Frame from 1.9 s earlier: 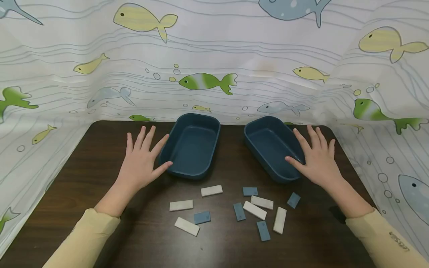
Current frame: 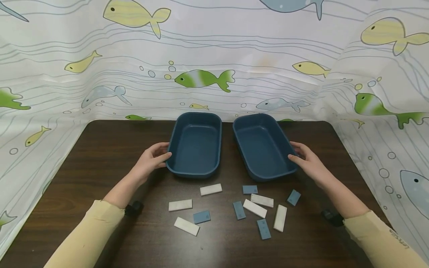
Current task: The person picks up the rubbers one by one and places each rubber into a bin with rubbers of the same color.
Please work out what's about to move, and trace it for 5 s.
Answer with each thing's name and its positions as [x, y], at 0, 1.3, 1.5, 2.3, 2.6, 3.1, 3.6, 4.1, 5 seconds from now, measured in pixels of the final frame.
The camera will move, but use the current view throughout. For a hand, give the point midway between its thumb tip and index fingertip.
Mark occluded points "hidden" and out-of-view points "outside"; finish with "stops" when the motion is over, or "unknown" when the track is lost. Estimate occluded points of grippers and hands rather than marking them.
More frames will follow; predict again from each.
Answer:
dark blue plastic bin: [264, 147] [252, 147] stops
right hand: [289, 149] [277, 154] [276, 155] [280, 155] [288, 165] [293, 187] [292, 196] [293, 201] [292, 195]

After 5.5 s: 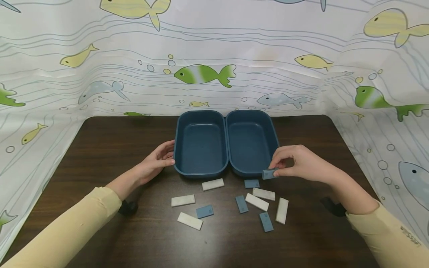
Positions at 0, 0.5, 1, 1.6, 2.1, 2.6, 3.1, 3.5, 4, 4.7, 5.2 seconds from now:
blue rubber: [269, 173] [242, 165] [215, 161] [201, 163] stops
right hand: [270, 176] [242, 166] [215, 161] [199, 162] [199, 164] [199, 163] [200, 162] [198, 161] [198, 158] [221, 167] [241, 183]

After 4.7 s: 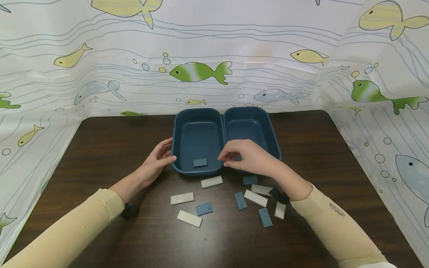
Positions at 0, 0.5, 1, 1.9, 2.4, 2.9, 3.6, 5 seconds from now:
right hand: [219, 164] [239, 180] [252, 196] [257, 217] [258, 220] [258, 220] [260, 221] [264, 215]

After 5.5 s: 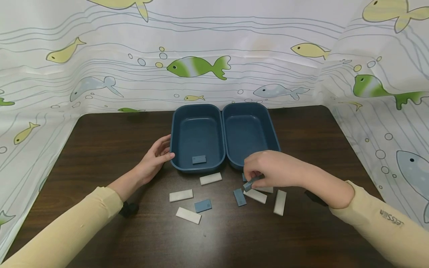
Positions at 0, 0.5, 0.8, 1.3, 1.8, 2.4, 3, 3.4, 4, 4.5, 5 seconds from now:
blue rubber: [251, 183] [236, 163] [226, 153] [213, 145] [207, 140] [201, 143] [201, 147] stops
right hand: [249, 188] [235, 166] [225, 155] [211, 146] [204, 140] [198, 142] [197, 145] stops

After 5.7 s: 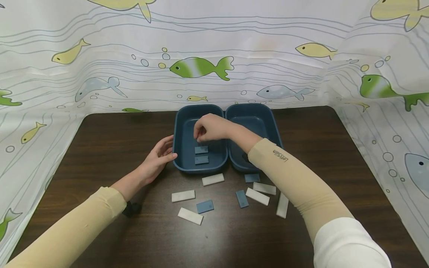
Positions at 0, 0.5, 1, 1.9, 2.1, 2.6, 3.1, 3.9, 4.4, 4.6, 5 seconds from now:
right hand: [193, 140] [196, 140] [211, 151] [241, 173] [247, 175] [258, 182] [263, 186] [260, 183] stops

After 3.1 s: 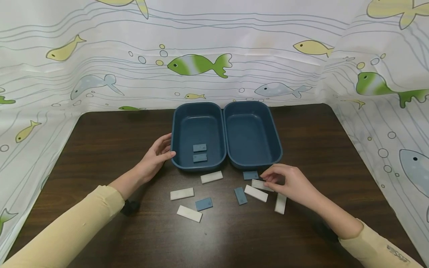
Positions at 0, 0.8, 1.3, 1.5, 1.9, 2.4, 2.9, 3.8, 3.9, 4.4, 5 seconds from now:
right hand: [262, 183] [259, 180] [257, 179] [257, 179] [256, 180] [256, 180] [255, 180] [254, 180] [255, 180] [253, 182] [248, 185]

